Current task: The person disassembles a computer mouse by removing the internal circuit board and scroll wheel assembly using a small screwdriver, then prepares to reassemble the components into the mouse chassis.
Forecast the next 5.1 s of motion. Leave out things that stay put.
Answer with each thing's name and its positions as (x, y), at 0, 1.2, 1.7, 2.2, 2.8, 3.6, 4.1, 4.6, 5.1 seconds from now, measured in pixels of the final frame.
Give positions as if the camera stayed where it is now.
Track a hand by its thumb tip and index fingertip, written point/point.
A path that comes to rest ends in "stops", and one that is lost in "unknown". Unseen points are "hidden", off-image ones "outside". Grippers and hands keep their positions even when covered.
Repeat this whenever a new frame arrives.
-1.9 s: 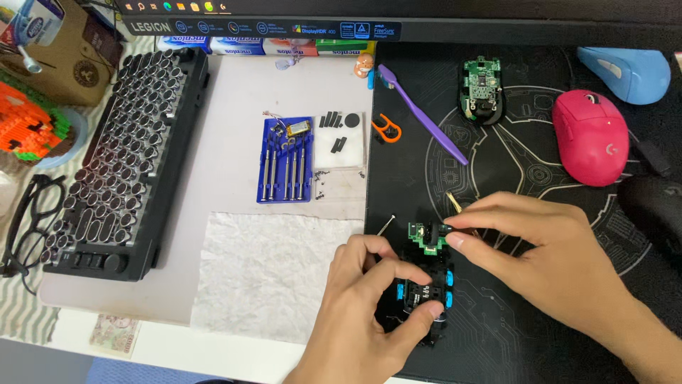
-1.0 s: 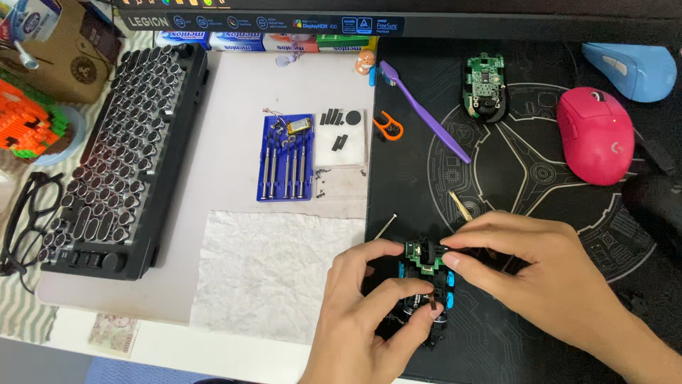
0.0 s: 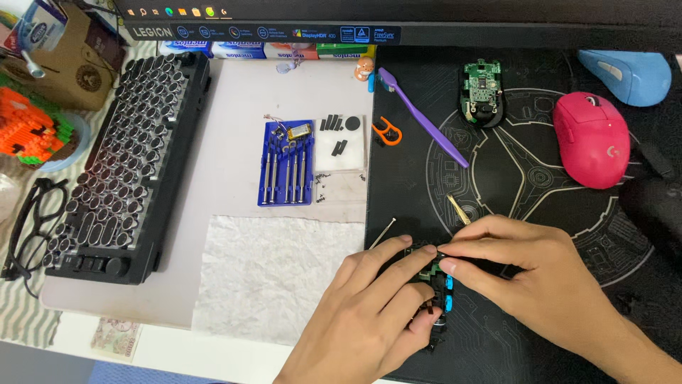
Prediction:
green circuit board with scroll wheel: (430, 267) (429, 267) (428, 263) (425, 261) (425, 300) (359, 307) (286, 295) (274, 288) (256, 299)
black mouse chassis with blue side buttons: (434, 297) (433, 295) (432, 293) (426, 293) (403, 310) (330, 296) (264, 277) (257, 270) (239, 276)
left hand: (436, 309)/(422, 298) (434, 309)/(429, 295) (435, 309)/(430, 294) (421, 309)/(428, 293) (372, 327)/(401, 310) (295, 354)/(279, 302) (275, 339)/(193, 273) (246, 329)/(194, 255) (257, 322)/(199, 246)
right hand: (445, 270)/(434, 248) (447, 269)/(435, 247) (459, 271)/(445, 244) (493, 283)/(487, 279) (431, 343)/(392, 291) (352, 325)/(344, 262) (284, 301)/(294, 244) (274, 292)/(282, 245) (314, 257)/(307, 243)

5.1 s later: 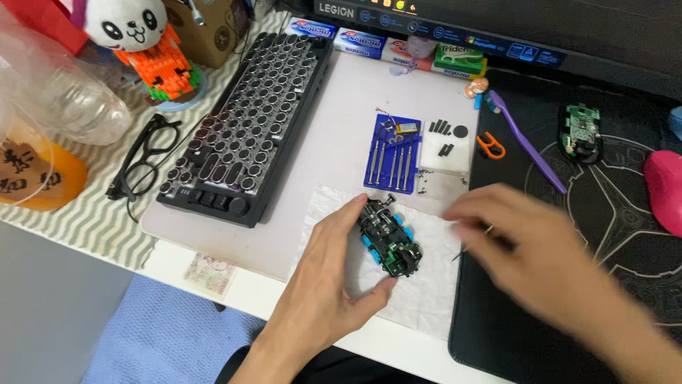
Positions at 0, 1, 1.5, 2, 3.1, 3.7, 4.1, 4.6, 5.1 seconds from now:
small silver screwdriver: (470, 245) (482, 220) (445, 254) (443, 253) (443, 254) stops
left hand: (390, 281)/(361, 198) (401, 274)/(394, 243) (329, 249)/(356, 219) (370, 256)/(365, 214) (383, 266)/(375, 214) (385, 267)/(375, 221) (384, 268)/(383, 231) (385, 267)/(395, 248) (385, 268)/(394, 248)
right hand: (454, 234)/(443, 221) (483, 224)/(473, 218) (433, 255)/(432, 255) (429, 256)/(428, 255) (425, 261)/(429, 256) (419, 267)/(435, 263) (419, 265)/(437, 262) (422, 261)/(437, 256) (418, 256)/(441, 268)

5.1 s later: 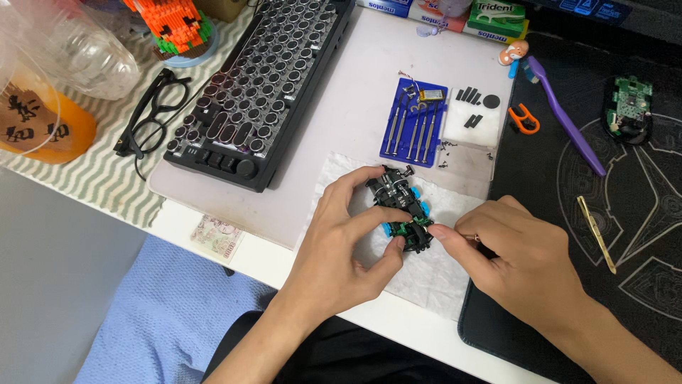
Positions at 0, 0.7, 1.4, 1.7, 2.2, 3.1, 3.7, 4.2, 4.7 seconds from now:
small silver screwdriver: (465, 236) (468, 228) (460, 216) (459, 216) (459, 217) (458, 219) (452, 213) (458, 212) (463, 213)
right hand: (435, 231)/(459, 245) (444, 224)/(462, 238) (446, 217)/(456, 219) (447, 217)/(455, 219) (444, 220)/(454, 220) (445, 220)/(454, 222) (434, 215)/(457, 223) (431, 214)/(461, 228) (432, 219)/(465, 230)

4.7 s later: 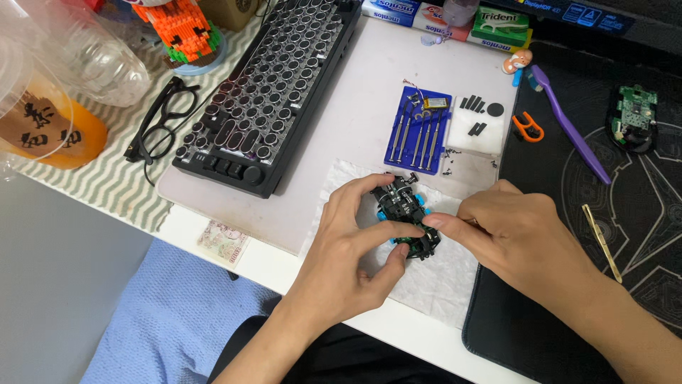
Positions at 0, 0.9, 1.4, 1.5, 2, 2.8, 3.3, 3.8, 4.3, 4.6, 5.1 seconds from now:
green circuit board with scroll wheel: (421, 241) (421, 240) (411, 242) (409, 242) (404, 243) (400, 245) (398, 247) (399, 247) stops
small silver screwdriver: (467, 221) (479, 208) (448, 229) (444, 228) (436, 227) (432, 231) (428, 233) (424, 230) (423, 222) stops
left hand: (403, 248)/(423, 233) (406, 247)/(423, 232) (390, 263)/(384, 202) (395, 266)/(382, 198) (403, 263)/(385, 199) (401, 261)/(384, 200) (401, 262)/(384, 201) (401, 261)/(384, 199) (402, 264)/(385, 198) (402, 264)/(382, 192) (405, 264)/(381, 193)
right hand: (435, 226)/(469, 238) (470, 201)/(469, 217) (426, 237)/(432, 235) (420, 239)/(426, 235) (414, 236)/(422, 236) (409, 240)/(421, 238) (401, 243)/(421, 239) (393, 236)/(434, 246) (398, 228)/(435, 241) (398, 230)/(435, 241) (387, 227)/(445, 245)

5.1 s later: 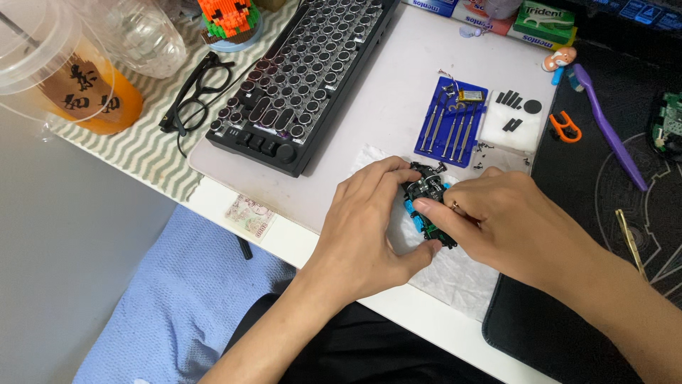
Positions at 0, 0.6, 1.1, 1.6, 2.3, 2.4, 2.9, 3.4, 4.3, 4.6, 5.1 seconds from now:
small silver screwdriver: (454, 207) (462, 207) (467, 209) (471, 209) (472, 210) (472, 210) (472, 211) (474, 211) (471, 211) (473, 211) (476, 220)
left hand: (437, 249)/(417, 176) (437, 248)/(416, 177) (436, 249)/(416, 176) (437, 251)/(423, 186) (437, 248)/(426, 225) (436, 248)/(428, 226) (436, 245)/(429, 229) (438, 246)/(425, 210) (437, 249)/(428, 218) stops
right hand: (421, 211)/(478, 234) (429, 209)/(486, 232) (433, 208)/(478, 235) (437, 208)/(482, 237) (439, 210)/(485, 238) (439, 210)/(480, 238) (437, 211)/(476, 238) (443, 211)/(477, 233) (440, 212)/(482, 236) (439, 214)/(488, 238) (446, 221)/(467, 233)

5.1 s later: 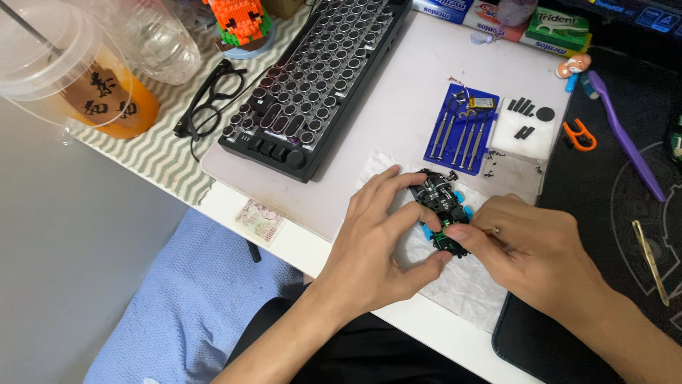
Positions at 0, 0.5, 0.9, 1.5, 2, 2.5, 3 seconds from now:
small silver screwdriver: (486, 230) (494, 243) (499, 247) (520, 234) (535, 245) (512, 246) (493, 248)
left hand: (445, 258)/(434, 229) (444, 260)/(436, 231) (443, 260)/(438, 229) (446, 258)/(438, 237) (446, 262)/(434, 227) (447, 264)/(434, 209) (447, 263)/(436, 210)
right hand: (454, 230)/(476, 243) (458, 233)/(489, 261) (458, 237)/(512, 268) (486, 214)/(497, 255) (535, 260)/(522, 247) (509, 246)/(505, 247) (486, 253)/(478, 246)

